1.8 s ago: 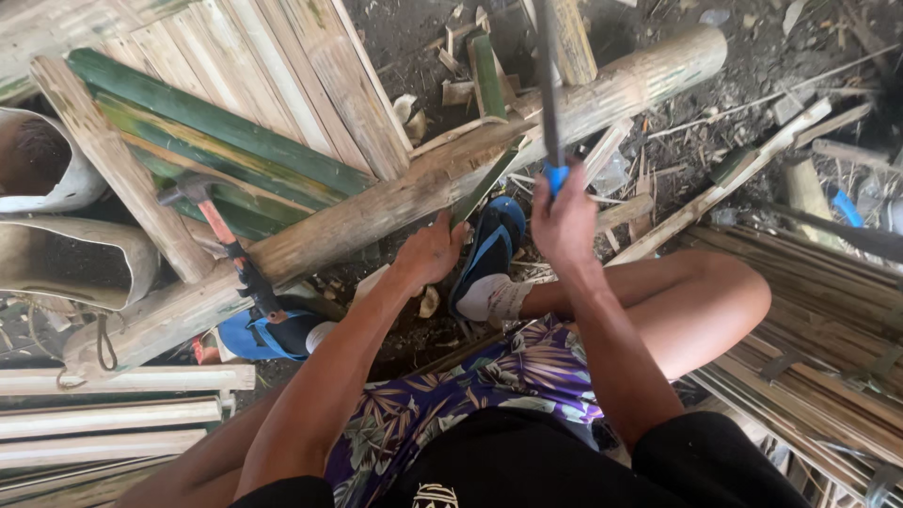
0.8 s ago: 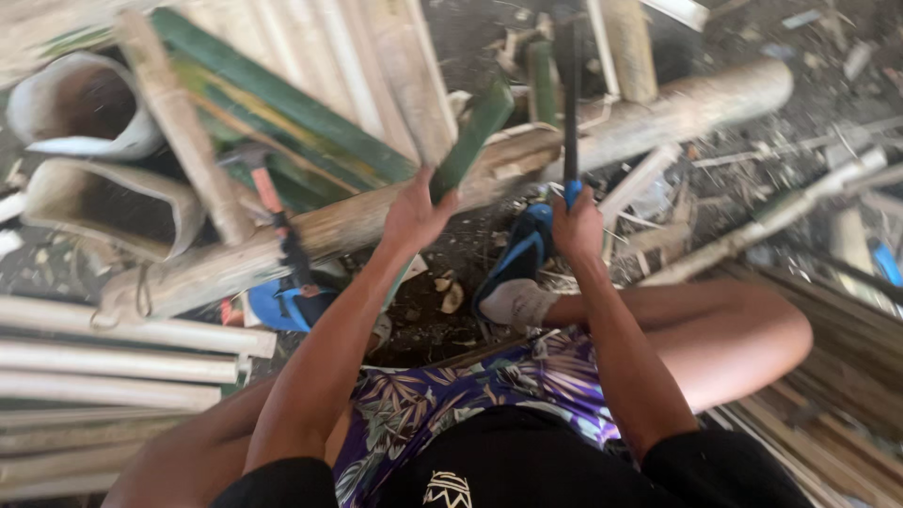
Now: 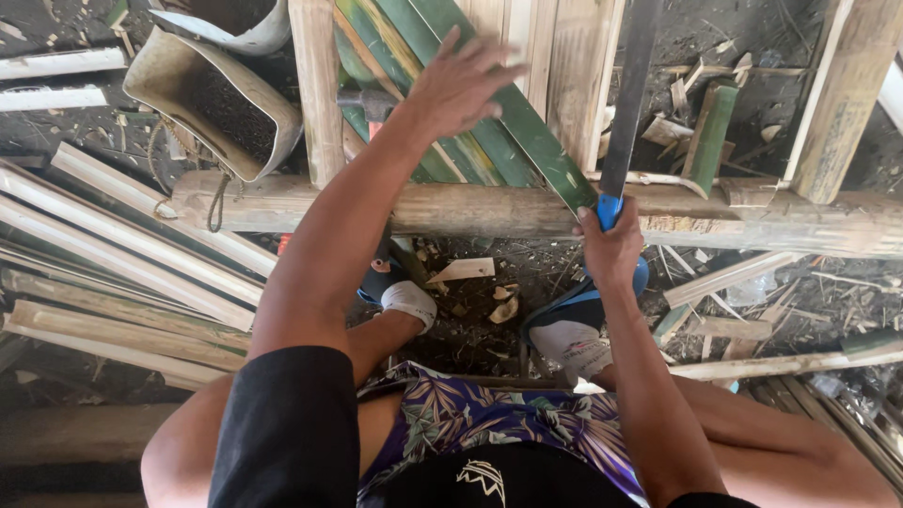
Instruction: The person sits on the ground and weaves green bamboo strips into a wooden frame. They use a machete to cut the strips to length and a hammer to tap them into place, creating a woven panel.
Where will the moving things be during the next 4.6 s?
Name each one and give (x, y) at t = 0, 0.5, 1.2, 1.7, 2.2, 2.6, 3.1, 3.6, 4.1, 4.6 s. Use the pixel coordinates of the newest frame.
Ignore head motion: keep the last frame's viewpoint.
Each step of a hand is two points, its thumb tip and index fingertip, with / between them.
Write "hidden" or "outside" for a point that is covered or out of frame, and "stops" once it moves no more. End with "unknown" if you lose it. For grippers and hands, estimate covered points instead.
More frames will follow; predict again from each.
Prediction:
machete with blue handle: (625, 120) (616, 129) (622, 140) (604, 183) (553, 227) (555, 217) (554, 223) (559, 271) (752, 243) outside
green bamboo strip: (501, 99) (509, 103) (514, 110) (515, 112) (520, 111) (517, 108) (518, 111) (522, 102) (623, 270) (628, 278)
left hand: (492, 116)/(525, 66) (490, 110)/(522, 91) (489, 118)/(521, 90) (488, 117)/(525, 87) (490, 113)/(523, 84) (489, 112)/(523, 85) (491, 112)/(523, 85) (497, 108)/(529, 83) (636, 281)/(624, 248) (635, 288)/(623, 270)
right hand: (583, 208)/(600, 206) (576, 210)/(600, 199) (577, 211)/(596, 203) (567, 269)/(595, 247) (542, 316)/(564, 286) (539, 311)/(562, 279) (539, 304)/(562, 275) (553, 371)/(569, 347) (688, 319)/(710, 311) (777, 310)/(802, 306)

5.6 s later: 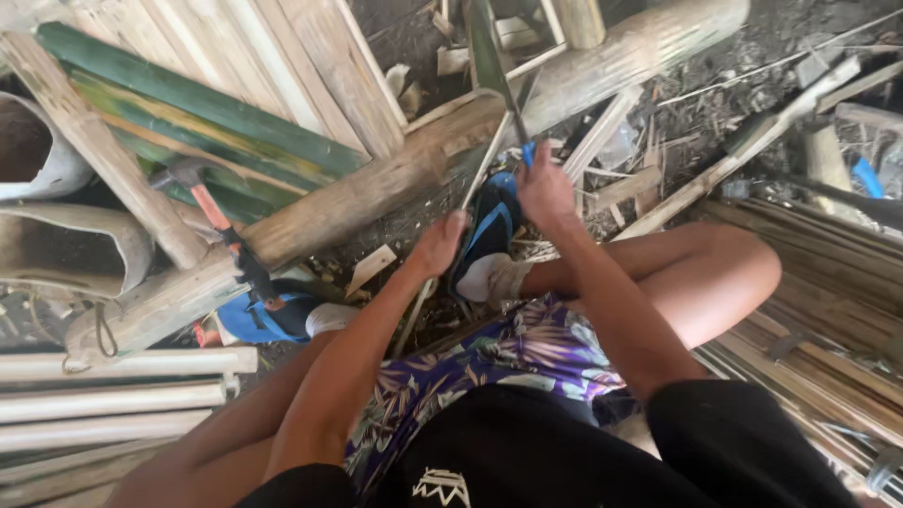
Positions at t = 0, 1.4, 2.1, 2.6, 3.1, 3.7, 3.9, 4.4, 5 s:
machete with blue handle: (506, 92) (509, 94) (554, 85) (539, 85) (540, 78) (522, 76) (499, 80) (509, 79) (525, 78)
green bamboo strip: (457, 219) (376, 176) (373, 176) (367, 176) (364, 179) (365, 178) (364, 176) stops
left hand: (469, 217)/(464, 209) (448, 159)/(445, 148) (446, 166)/(446, 155) (433, 162)/(427, 165) (441, 154)/(438, 159) (439, 154)/(434, 160) (442, 151)/(441, 154) (442, 139)/(439, 147) (442, 140)/(438, 148)
right hand: (527, 165)/(546, 144) (537, 161)/(550, 145) (556, 165)/(571, 142) (552, 157)/(567, 144) (550, 151)/(565, 134) (536, 145)/(553, 130) (531, 151)/(546, 136) (539, 151)/(553, 139) (538, 146)/(555, 133)

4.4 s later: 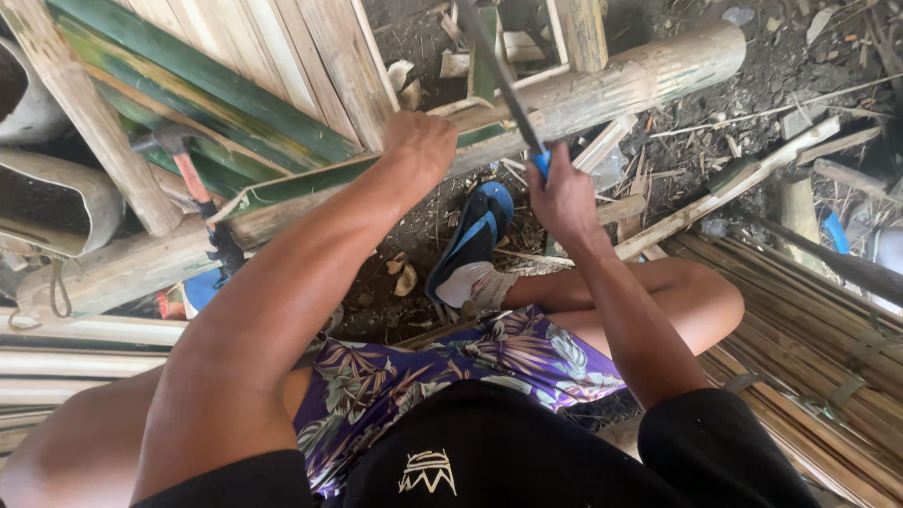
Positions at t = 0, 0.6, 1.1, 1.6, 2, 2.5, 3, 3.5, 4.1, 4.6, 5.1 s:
machete with blue handle: (509, 93) (525, 94) (508, 98) (518, 93) (491, 77) stops
claw hammer with orange and black handle: (199, 195) (199, 195) (199, 195) (199, 195) (199, 195) (199, 195) (199, 195) (245, 203) (426, 177) (403, 173) (409, 179)
green bamboo strip: (360, 168) (359, 165) (218, 95) (268, 86) (230, 77) (193, 50) (197, 54) (225, 77) (261, 73) stops
left hand: (437, 142)/(434, 150) (437, 144)/(433, 152) (286, 120)/(308, 98) (268, 112)/(284, 72) (243, 95)/(238, 63) (40, 234)/(40, 229) (66, 229)/(74, 228) (52, 159)/(48, 152) (346, 131)/(343, 131) (345, 132)/(343, 133) (319, 134)/(327, 87)
right hand: (532, 165)/(546, 155) (531, 161)/(549, 150) (518, 169)/(535, 163) (505, 155)/(521, 142) (384, 103)/(379, 65) (220, 77)/(198, 28) (222, 72)/(195, 16) (240, 234)/(227, 201) (416, 202)/(421, 172) (396, 184)/(405, 186) (400, 189)/(411, 179)

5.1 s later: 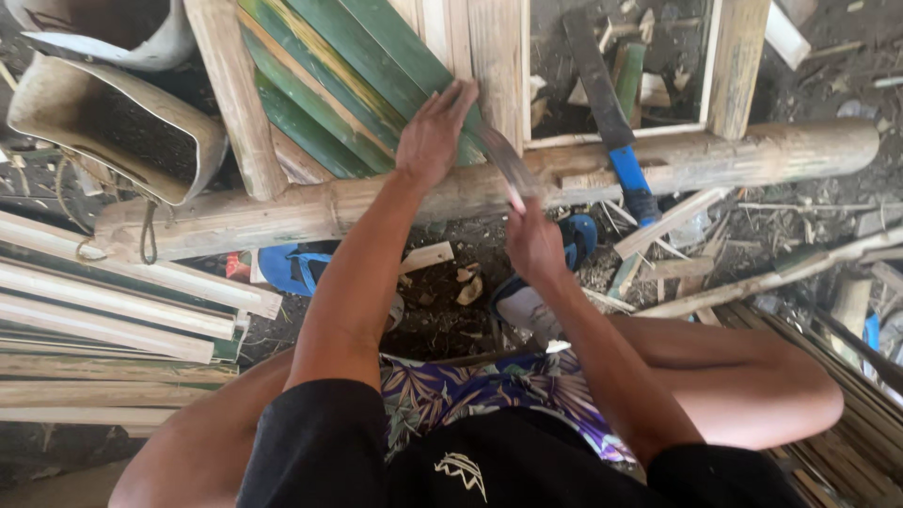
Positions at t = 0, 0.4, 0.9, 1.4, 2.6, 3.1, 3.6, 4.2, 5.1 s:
claw hammer with orange and black handle: (516, 198) (510, 184) (518, 175) (465, 167) outside outside outside outside outside
green bamboo strip: (402, 49) (399, 48) (399, 30) (399, 30) hidden hidden hidden (393, 49) (382, 39)
left hand: (445, 132)/(473, 88) (443, 126)/(468, 84) (370, 97)/(372, 102) (178, 150)/(185, 152) unknown
right hand: (513, 211)/(524, 203) (508, 203)/(519, 201) (512, 198)/(518, 198) (448, 182)/(460, 186) outside outside outside outside outside

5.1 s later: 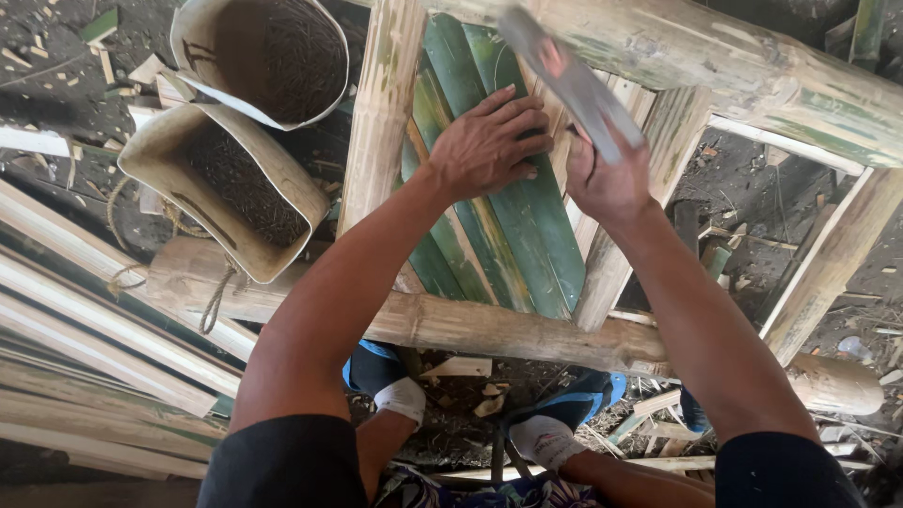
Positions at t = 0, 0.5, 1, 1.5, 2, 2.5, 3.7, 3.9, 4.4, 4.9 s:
machete with blue handle: (686, 233) (686, 233) (686, 233) (686, 233) (686, 233) (686, 233) (686, 233) (686, 233) (686, 233) (669, 252)
claw hammer with orange and black handle: (581, 99) (564, 89) (445, 214) (463, 220) stops
green bamboo strip: (533, 176) (525, 122) stops
green bamboo strip: hidden (49, 418) (49, 418) (49, 418) (49, 418) (49, 418) (15, 333) (263, 259) (581, 184) (566, 213)
left hand: (535, 177)/(550, 142) (525, 184)/(541, 138) (221, 315)/(220, 297) (280, 348)/(207, 344) (175, 415)/(123, 439) (153, 470)/(138, 491) (121, 453)/(69, 424) (178, 392)/(146, 345) (581, 176)/(545, 141) (631, 180)/(591, 147)
right hand: (569, 121)/(576, 105) (566, 122)/(576, 121) (437, 281)/(449, 248) (403, 362)/(402, 337) (407, 378)/(401, 360) (411, 387)/(410, 369) (473, 376)/(473, 355) (553, 376)/(577, 360) (619, 358)/(658, 321) (693, 335)/(734, 306)

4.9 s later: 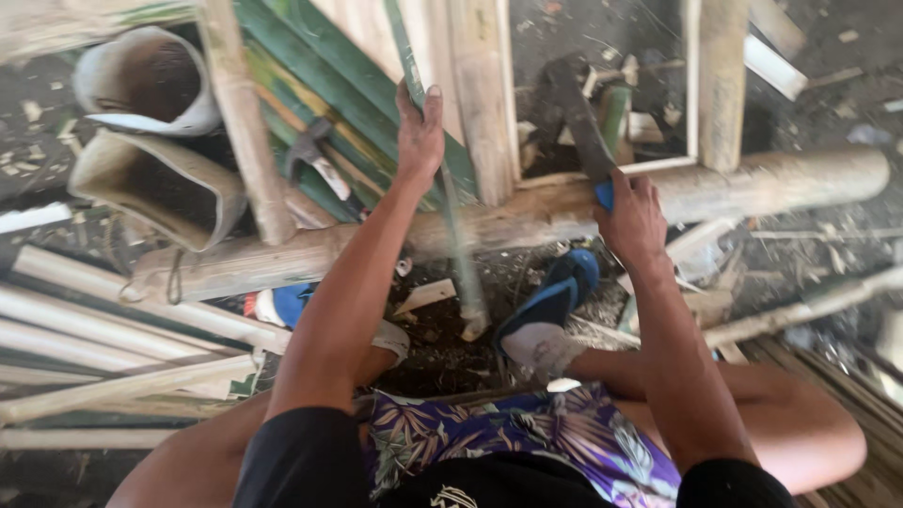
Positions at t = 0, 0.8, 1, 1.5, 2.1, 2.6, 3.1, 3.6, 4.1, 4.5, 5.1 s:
machete with blue handle: (593, 148) (739, 186) (622, 176) (616, 189) (620, 165) (566, 128) (561, 129) (568, 137) (496, 209) (490, 211) (480, 181)
green bamboo strip: (435, 148) (551, 267) (549, 268) (548, 265) (536, 242) (441, 121) (451, 118) (452, 117) (459, 121) (456, 119) (446, 104)
left hand: (439, 89)/(410, 79) (557, 270)/(538, 249) (555, 273)/(535, 253) (551, 272)/(534, 257) (537, 246)/(523, 238) (417, 85)/(403, 90) (445, 137)/(457, 91) (431, 124)/(445, 79) stops
right hand: (593, 208)/(617, 163) (670, 273)/(702, 261) (626, 253)/(649, 243) (623, 251)/(644, 246) (617, 249)/(633, 248) (554, 211)/(567, 196) (541, 190)/(556, 177) (548, 195)/(562, 181) (492, 281)/(509, 253) (491, 280)/(505, 257) (483, 258)/(497, 233)

